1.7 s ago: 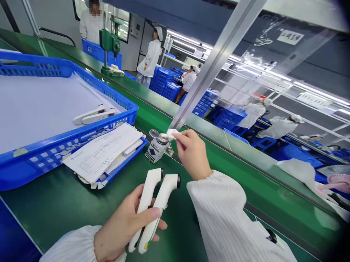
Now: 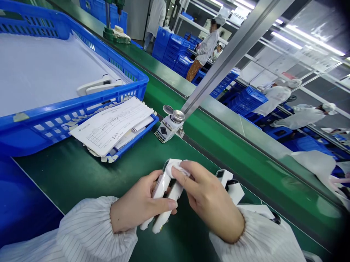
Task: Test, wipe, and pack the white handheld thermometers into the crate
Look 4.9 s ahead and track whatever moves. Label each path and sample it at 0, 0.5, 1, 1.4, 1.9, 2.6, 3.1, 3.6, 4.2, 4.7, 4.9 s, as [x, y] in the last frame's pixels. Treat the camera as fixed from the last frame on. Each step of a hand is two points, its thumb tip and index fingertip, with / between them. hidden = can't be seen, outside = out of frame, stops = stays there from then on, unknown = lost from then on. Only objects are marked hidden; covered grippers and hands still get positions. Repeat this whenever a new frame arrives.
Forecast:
white handheld thermometer: [160, 189] [161, 190] [163, 192] [164, 191] [164, 195] [163, 196] [165, 197] [164, 198] [165, 197] stops
white handheld thermometer: [171, 201] [172, 200] [173, 206] [174, 205] [173, 210] [173, 214] [175, 212] [175, 214] [174, 211] [175, 209] [176, 208]
white wiping cloth: [175, 169] [183, 170] [183, 175] [184, 175] [178, 186] [173, 191] [176, 186] [174, 191] [176, 187] [180, 180] [177, 184]
left hand: [178, 201]/[175, 181] [180, 202]/[174, 181] [184, 209]/[178, 185] [183, 210]/[178, 185] [184, 211]/[181, 183] [185, 217]/[183, 184] [187, 215]/[184, 184] [186, 217]/[183, 185] [186, 213]/[181, 186] stops
right hand: [185, 185]/[167, 177] [183, 187]/[169, 179] [183, 194]/[170, 184] [191, 190]/[177, 182] [187, 201]/[171, 186] [185, 202]/[173, 194] [187, 200]/[173, 189] [185, 199]/[173, 192] [184, 200]/[171, 190] [187, 193]/[176, 187] [186, 195]/[174, 189]

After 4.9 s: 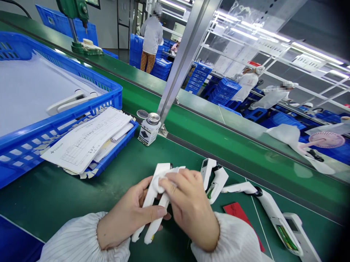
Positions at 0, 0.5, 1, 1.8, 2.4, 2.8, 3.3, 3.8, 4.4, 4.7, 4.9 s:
white handheld thermometer: [151, 195] [155, 199] [197, 201] [192, 197] [190, 191] [190, 191] [190, 193] [187, 196] [188, 201] [189, 198] [191, 198]
white handheld thermometer: [162, 205] [166, 211] [211, 215] [208, 207] [207, 198] [206, 200] [203, 203] [196, 221] [195, 228] [198, 217] [203, 212]
white wiping cloth: [161, 182] [169, 191] [234, 184] [251, 165] [232, 211] [216, 243] stops
red rectangular pad: [238, 214] [238, 214] [238, 214] [238, 214] [238, 214] [240, 223] [286, 251] [206, 190] [206, 196] [213, 188] [236, 184]
left hand: [170, 207]/[166, 183] [175, 213]/[171, 184] [225, 222]/[214, 193] [217, 216]/[203, 189] [215, 207]/[198, 179] [212, 205]/[201, 185] [212, 209]/[201, 185] [207, 210]/[202, 190] [208, 215]/[204, 196] [212, 215]/[204, 193] [214, 215]/[205, 192]
right hand: [168, 190]/[157, 187] [181, 195]/[166, 194] [237, 198]/[221, 183] [252, 170]/[237, 159] [238, 229]/[222, 209] [239, 225]/[245, 207] [285, 234]/[283, 220] [203, 198]/[194, 189] [206, 202]/[196, 194] [219, 199]/[207, 191] [242, 195]/[233, 189]

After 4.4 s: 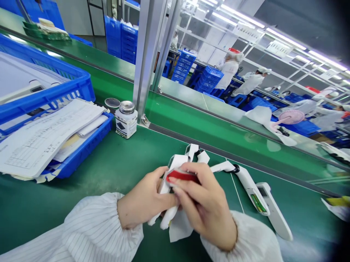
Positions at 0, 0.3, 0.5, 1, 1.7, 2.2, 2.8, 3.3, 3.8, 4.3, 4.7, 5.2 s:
white handheld thermometer: [165, 185] [166, 182] [167, 182] [166, 181] [171, 181] [170, 178] [170, 175] [168, 170] [168, 175] stops
white handheld thermometer: [172, 210] [174, 198] [179, 193] [179, 190] [186, 189] [185, 186] [184, 182] [202, 179] [194, 192] [190, 187] [191, 187] [193, 192]
red rectangular pad: [183, 178] [189, 169] [210, 162] [235, 161] [239, 200] stops
left hand: [183, 195]/[181, 178] [186, 195]/[181, 176] [187, 194]/[182, 174] [187, 196]/[183, 172] [193, 196]/[186, 174] unknown
right hand: [181, 183]/[170, 177] [192, 178]/[180, 172] [212, 170]/[204, 166] [221, 175]/[215, 164] [212, 224]/[216, 185] [197, 203]/[196, 165] [191, 168]/[177, 159] [218, 165]/[201, 158] [202, 173]/[189, 175] [199, 171]/[188, 167] [201, 171]/[190, 166] [207, 183]/[199, 163]

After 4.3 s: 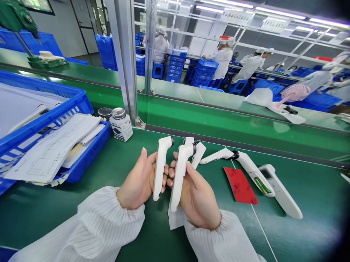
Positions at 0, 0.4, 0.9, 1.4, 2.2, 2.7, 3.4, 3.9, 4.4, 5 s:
white handheld thermometer: [160, 166] [161, 167] [160, 168] [162, 176] [157, 168] [154, 168] [157, 170] [159, 168] [158, 168] [153, 175]
white handheld thermometer: [179, 175] [180, 175] [180, 178] [182, 193] [173, 177] [186, 169] [186, 175] [188, 175] [184, 174] [181, 183]
left hand: [146, 146]/[169, 161] [152, 149]/[171, 162] [179, 178]/[168, 167] [182, 191]/[174, 173] [176, 173]/[166, 163] [145, 147]/[165, 157] [161, 158]/[168, 163] [158, 156]/[172, 154] [156, 154]/[171, 155] [155, 153]/[166, 163]
right hand: [187, 159]/[175, 157] [189, 160]/[177, 156] [191, 168]/[185, 152] [197, 171]/[196, 158] [175, 169]/[165, 160] [193, 156]/[181, 153] [191, 157]/[177, 156] [205, 158]/[181, 167] [202, 159]/[181, 161] [181, 192]/[194, 147]

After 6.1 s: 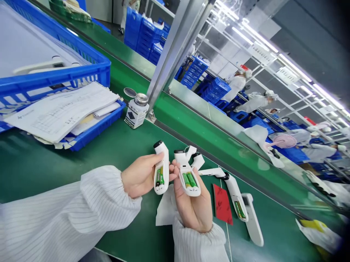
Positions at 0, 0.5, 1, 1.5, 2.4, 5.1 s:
white handheld thermometer: [161, 167] [166, 169] [170, 171] [174, 173] [158, 169] hidden
white handheld thermometer: [187, 173] [191, 183] [191, 179] [192, 181] hidden hidden
left hand: [166, 154]/[171, 158] [171, 152]/[177, 144] [161, 139]/[186, 145] [165, 145]/[185, 145] [157, 160]/[155, 146] [230, 195]/[227, 179]
right hand: [191, 167]/[182, 159] [199, 170]/[185, 163] [199, 168]/[186, 162] [202, 168]/[186, 163] unknown

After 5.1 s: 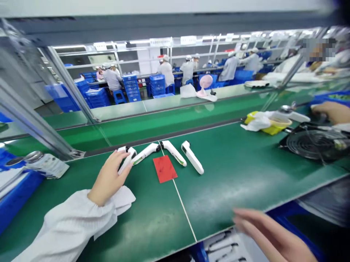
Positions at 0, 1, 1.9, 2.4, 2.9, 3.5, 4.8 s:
white handheld thermometer: [174, 152] [154, 163] hidden hidden [115, 177] [121, 185] [120, 185]
white handheld thermometer: [192, 158] [156, 168] [120, 172] [126, 173] [133, 173] [139, 174] [129, 185]
left hand: [133, 164]/[133, 154] [134, 152]/[143, 153] unknown
right hand: [237, 224]/[231, 213] [140, 166]/[143, 166] [98, 178]/[108, 166] unknown

